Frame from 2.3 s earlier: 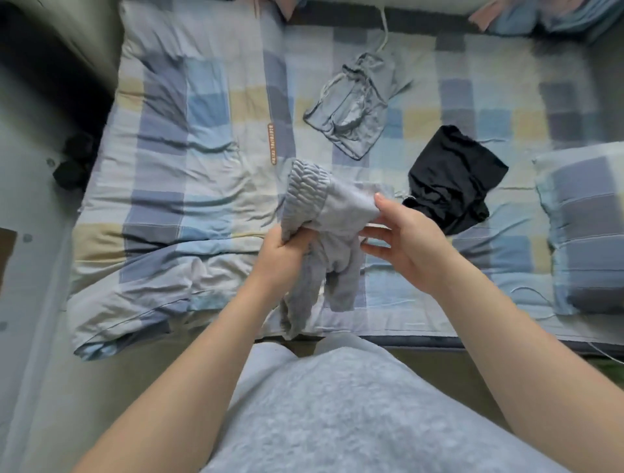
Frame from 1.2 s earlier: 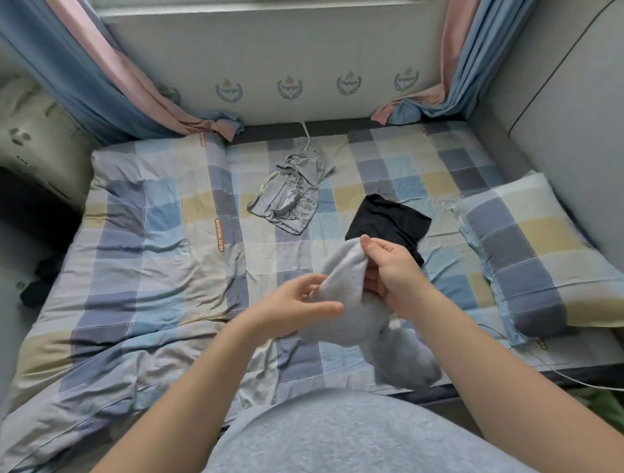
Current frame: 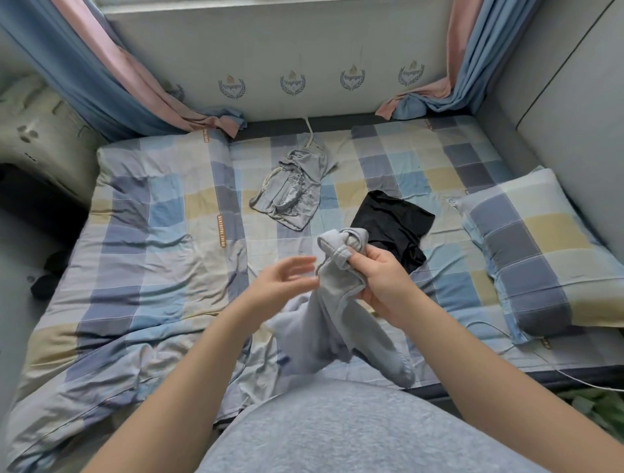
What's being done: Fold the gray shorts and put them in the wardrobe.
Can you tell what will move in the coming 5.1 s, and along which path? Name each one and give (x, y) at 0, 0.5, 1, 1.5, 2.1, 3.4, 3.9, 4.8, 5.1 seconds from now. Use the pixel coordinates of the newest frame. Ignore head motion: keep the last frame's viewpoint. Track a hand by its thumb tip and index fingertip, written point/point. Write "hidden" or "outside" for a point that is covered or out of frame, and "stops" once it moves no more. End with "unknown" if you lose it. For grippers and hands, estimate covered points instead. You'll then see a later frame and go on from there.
light gray sweat shorts: (339, 307) (376, 265) (311, 297) (344, 300) (354, 316) (376, 333) (356, 314) (322, 297) (321, 301)
left hand: (319, 284)/(319, 263) (371, 279)/(379, 273) (312, 224)/(316, 237) (332, 278)/(333, 273) (349, 273)/(354, 277) (353, 319)/(329, 265) (337, 281)/(333, 277) (218, 281)/(227, 275) (227, 277)/(232, 274)
right hand: (342, 249)/(331, 249) (386, 219)/(365, 210) (318, 314)/(329, 287) (378, 264)/(372, 272) (371, 248)/(360, 239) (356, 259)/(345, 259) (344, 269)/(366, 259) (436, 268)/(421, 268) (410, 262)/(409, 260)

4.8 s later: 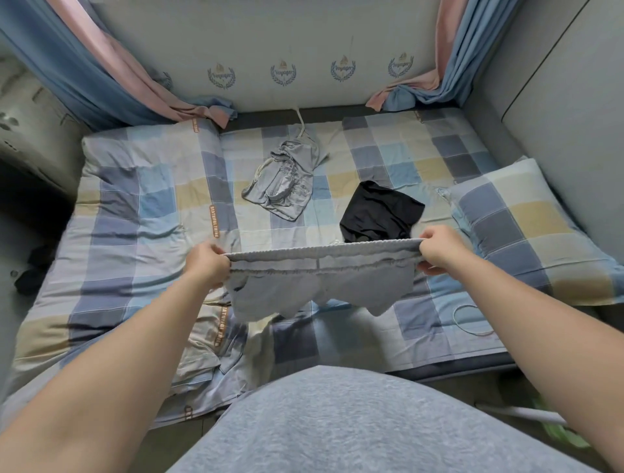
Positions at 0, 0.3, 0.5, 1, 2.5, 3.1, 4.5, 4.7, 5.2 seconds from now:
light gray sweat shorts: (322, 278) (321, 281) (320, 284) (326, 262) (339, 283) (324, 252) (316, 349) (316, 342) (317, 343)
left hand: (218, 264)/(226, 259) (227, 260)/(233, 256) (251, 237)/(244, 251) (242, 238)/(246, 247) (308, 248)/(316, 228) (288, 236)/(290, 216) (290, 355)/(291, 356) (293, 321)/(289, 321) (300, 342)/(277, 338)
right hand: (430, 247)/(416, 248) (407, 241)/(405, 240) (417, 240)/(403, 225) (426, 225)/(428, 236) (363, 263)/(351, 252) (349, 238)/(351, 221) (332, 351)/(337, 354) (334, 324)/(341, 323) (336, 337)/(363, 330)

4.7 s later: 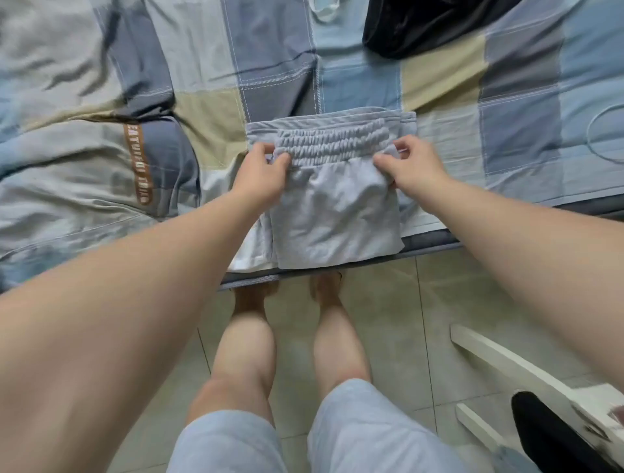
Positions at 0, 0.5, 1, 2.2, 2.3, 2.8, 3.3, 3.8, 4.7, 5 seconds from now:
light gray sweat shorts: (333, 190) (332, 188) (325, 242) hidden hidden hidden outside outside outside outside
left hand: (286, 152)/(277, 150) (302, 190)/(259, 181) (297, 233)/(279, 233) unknown
right hand: (372, 155)/(383, 150) (368, 177)/(415, 161) (360, 236)/(361, 233) unknown

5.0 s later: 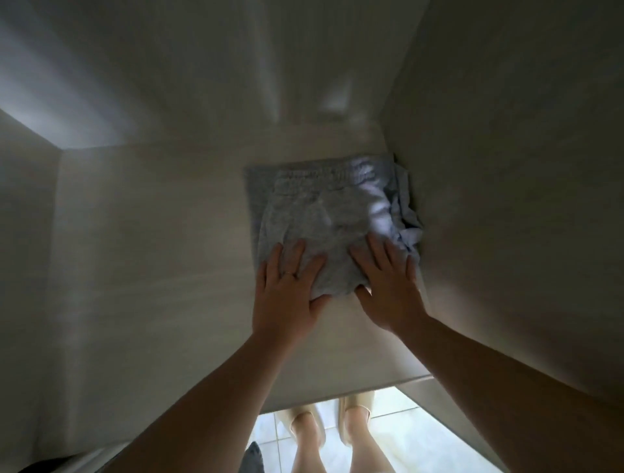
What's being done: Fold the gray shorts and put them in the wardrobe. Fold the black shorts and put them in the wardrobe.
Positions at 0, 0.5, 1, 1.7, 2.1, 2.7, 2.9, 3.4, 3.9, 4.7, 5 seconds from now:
light gray sweat shorts: (331, 224) (329, 179) (338, 184) (338, 184) (338, 184) hidden hidden hidden hidden hidden hidden
left hand: (328, 293)/(318, 259) (323, 245)/(316, 206) (318, 380)/(305, 331) outside outside unknown
right hand: (357, 283)/(352, 243) (352, 233)/(347, 198) (368, 340)/(370, 297) outside outside unknown

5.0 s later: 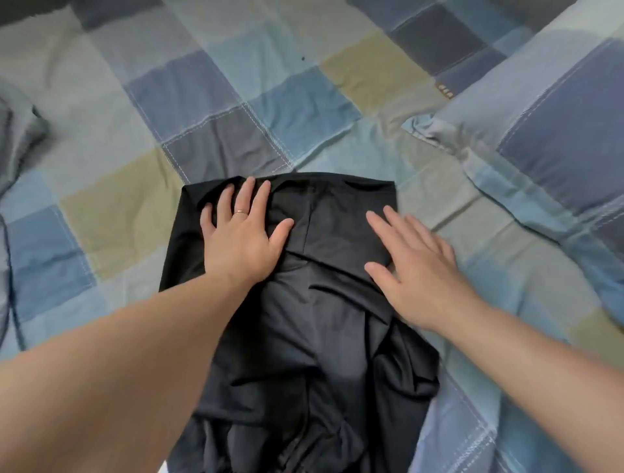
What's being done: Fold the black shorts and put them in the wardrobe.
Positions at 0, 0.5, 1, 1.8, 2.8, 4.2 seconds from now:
black shorts with white drawstring: (307, 336) (307, 336) (307, 327) outside hidden hidden
left hand: (288, 214)/(267, 179) (283, 213)/(267, 181) (262, 205)/(253, 199) unknown
right hand: (368, 261)/(370, 210) (310, 179)/(318, 175) (319, 201)/(330, 200) unknown

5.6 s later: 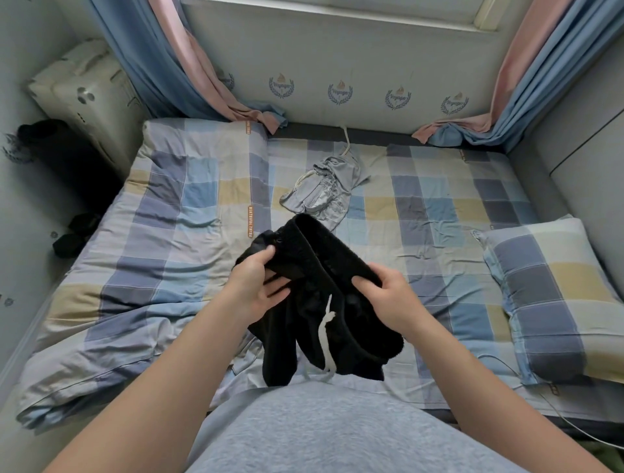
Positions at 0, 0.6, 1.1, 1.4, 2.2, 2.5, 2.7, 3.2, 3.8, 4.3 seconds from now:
black shorts with white drawstring: (322, 297) (366, 328) (336, 301) (319, 296) (328, 313) (325, 308) (324, 302) (331, 312) (330, 295) (318, 302)
left hand: (276, 250)/(283, 254) (341, 310)/(342, 264) (294, 282)/(301, 269) (250, 279)/(266, 263) (282, 293)/(275, 297) (251, 287)/(269, 276) (246, 288)/(252, 292) (269, 301)/(276, 286) (265, 242)/(268, 259) (325, 266)/(337, 254)
right hand: (354, 278)/(346, 282) (353, 281)/(345, 276) (402, 274)/(374, 270) (418, 277)/(396, 265) (391, 282)/(392, 257) (412, 266)/(397, 250) (395, 268)/(385, 264) (397, 281)/(388, 270) (401, 246)/(395, 257) (344, 254)/(340, 247)

